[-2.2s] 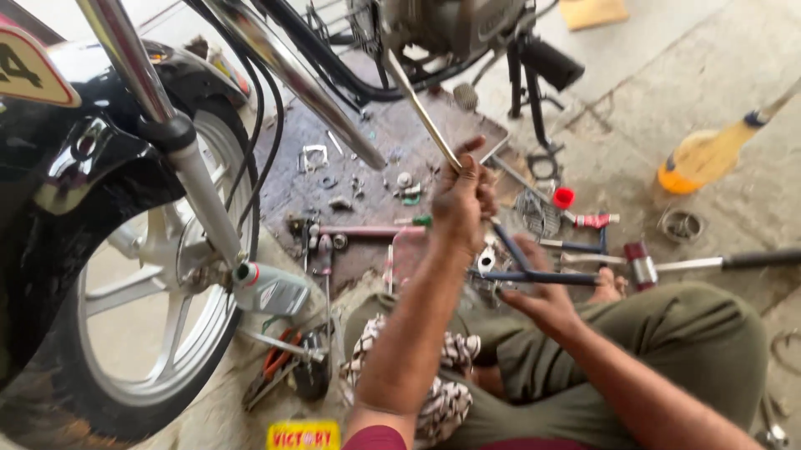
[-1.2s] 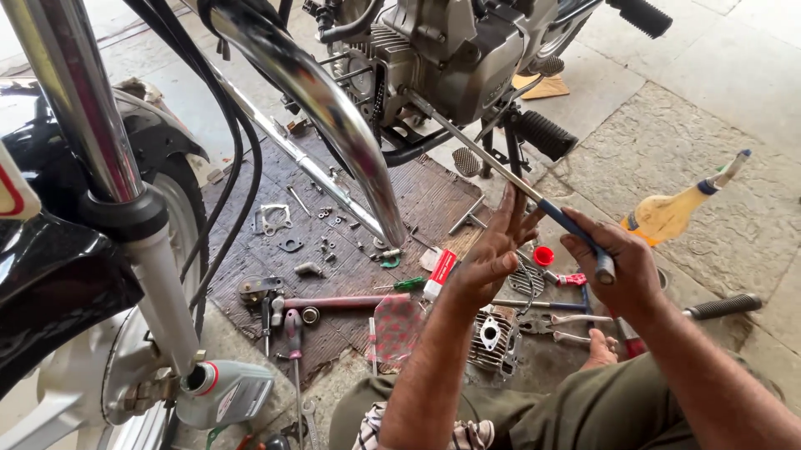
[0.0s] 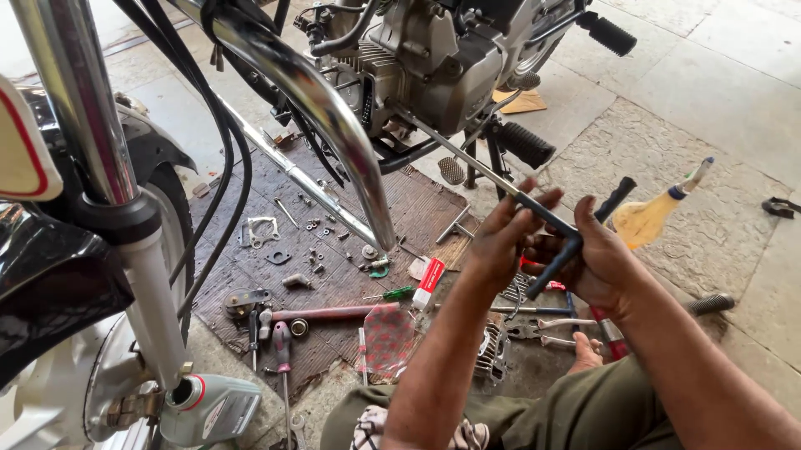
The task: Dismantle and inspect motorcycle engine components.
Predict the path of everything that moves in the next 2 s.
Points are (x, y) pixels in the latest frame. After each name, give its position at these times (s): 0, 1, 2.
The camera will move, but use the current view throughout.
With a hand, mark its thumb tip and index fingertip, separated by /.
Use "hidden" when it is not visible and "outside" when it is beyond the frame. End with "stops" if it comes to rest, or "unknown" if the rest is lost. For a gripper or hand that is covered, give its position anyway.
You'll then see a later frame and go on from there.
T-handle socket wrench with dark blue grip: (513, 190) (505, 192) (482, 184)
left hand: (525, 211)/(530, 179) (496, 184)/(507, 184) (483, 173)/(484, 174)
right hand: (593, 197)/(536, 219) (609, 218)/(605, 208) (542, 224)/(541, 240)

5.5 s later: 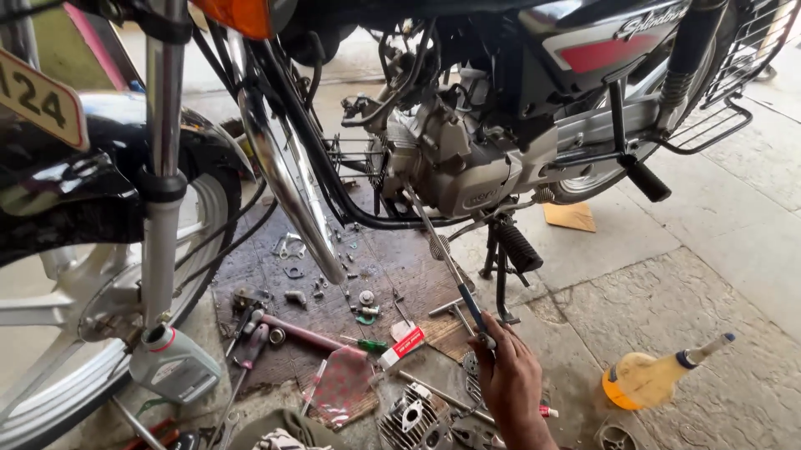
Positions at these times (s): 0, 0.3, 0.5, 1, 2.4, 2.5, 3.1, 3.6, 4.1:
T-handle socket wrench with dark blue grip: (456, 275) (468, 276) (477, 259) (482, 258) (511, 261) (507, 258) (493, 254) (477, 255) (470, 247)
right hand: (471, 341)/(486, 315) (494, 339)/(494, 317) (523, 305)/(492, 304) (534, 303)/(500, 311) (511, 304)/(524, 298) (522, 314)/(526, 289) (506, 320)/(513, 318) (496, 316)/(505, 320) (487, 314)/(504, 319)

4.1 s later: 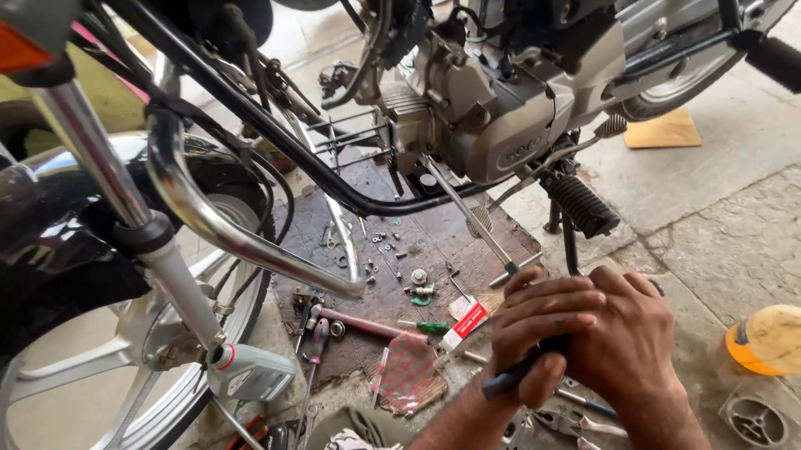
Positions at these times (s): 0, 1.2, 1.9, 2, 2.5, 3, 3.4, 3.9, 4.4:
T-handle socket wrench with dark blue grip: (497, 250) (494, 241) outside outside (717, 449) outside (684, 449) (652, 397) (652, 397)
left hand: (556, 357)/(589, 315) (565, 345)/(588, 323) (462, 444)/(442, 376) outside/(380, 426) outside/(334, 442) (348, 449)/(336, 415) (284, 257)/(285, 237) (330, 143)/(332, 136) (354, 140)/(349, 129)
right hand: (543, 315)/(567, 322) (556, 314)/(573, 319) (582, 370)/(662, 409) (685, 426)/outside (720, 349)/(766, 352) (667, 416)/(678, 411) (662, 410)/(662, 399) (513, 359)/(520, 357) (412, 173)/(413, 164)

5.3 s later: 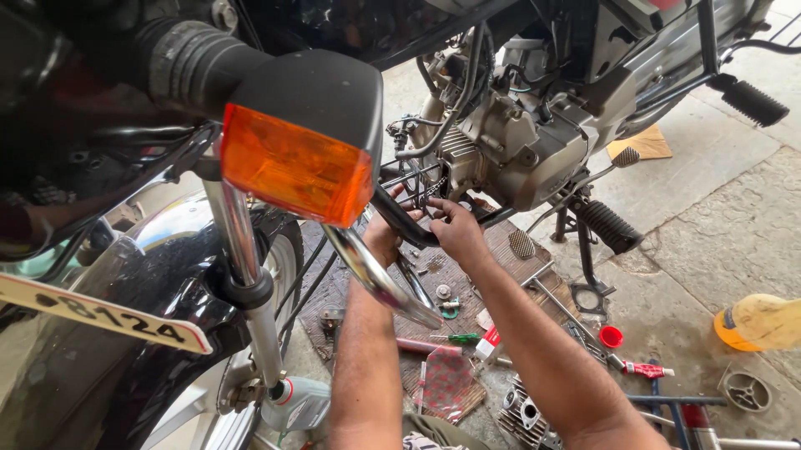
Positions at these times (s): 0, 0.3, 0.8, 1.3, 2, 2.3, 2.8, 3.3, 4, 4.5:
engine timing chain: (433, 189) (439, 187) (436, 189) (424, 195) (418, 198) (424, 198) (427, 197) (428, 211) (429, 205) hidden
left hand: (417, 212)/(402, 188) (416, 212)/(406, 191) (421, 210)/(424, 202) (405, 203)/(405, 204) (412, 198)/(403, 190) (420, 198)/(410, 177) (416, 191)/(412, 173) (421, 198)/(412, 173) (430, 209)/(419, 171) (426, 199)/(418, 169)
right hand: (433, 224)/(429, 202) (419, 220)/(423, 202) (430, 198)/(421, 203) (434, 201)/(442, 195) (431, 187)/(446, 198) (443, 182)/(455, 193) (449, 187)/(467, 191) (450, 199)/(441, 166) (441, 196)/(436, 157) (439, 197)/(461, 167)

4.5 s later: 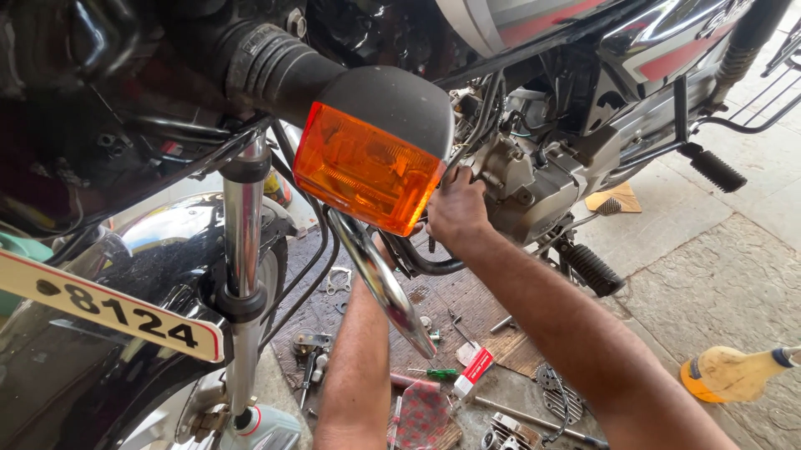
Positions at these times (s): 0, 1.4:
left hand: (419, 229)/(410, 201) (407, 216)/(404, 205)
right hand: (433, 226)/(454, 199) (437, 231)/(429, 184)

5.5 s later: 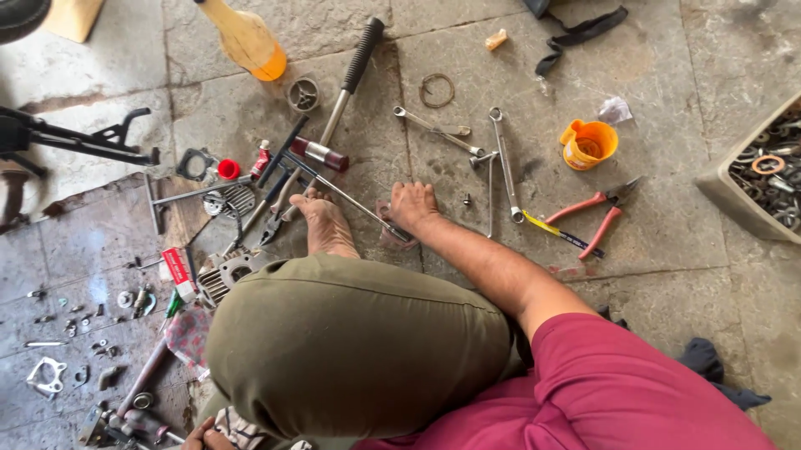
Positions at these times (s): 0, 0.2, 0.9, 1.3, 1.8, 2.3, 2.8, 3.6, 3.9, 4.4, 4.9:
clear pink plastic bag of sealing rings: (396, 230) (396, 223) (191, 233) (150, 399) (150, 393) (166, 371) (154, 380) (158, 373) (162, 369) (174, 344) (84, 344)
small pinkish flange gasket: hidden hidden (182, 125) (136, 346) (223, 265) (224, 276) stops
small clear packet of seals: hidden hidden hidden hidden hidden hidden hidden (133, 363) (100, 351) (114, 319) (113, 307)
left hand: (205, 429)/(211, 429) (210, 415)/(213, 407) (228, 402)/(226, 388) (181, 376)/(173, 350) (165, 390)/(163, 376) (200, 365)/(176, 357) (208, 357)/(187, 354) (210, 354)/(203, 357) (188, 368)/(182, 370) (192, 345)/(188, 346) (178, 314)/(156, 316)
right hand: (384, 213)/(402, 192) (386, 204)/(397, 200) (177, 153)/(191, 142) (126, 368)/(126, 363) (223, 282)/(208, 262) (204, 277)/(184, 268) (129, 356)/(124, 362) (135, 365)/(145, 352) (98, 334)/(92, 342) (83, 296)/(76, 297) (96, 302)/(82, 298)

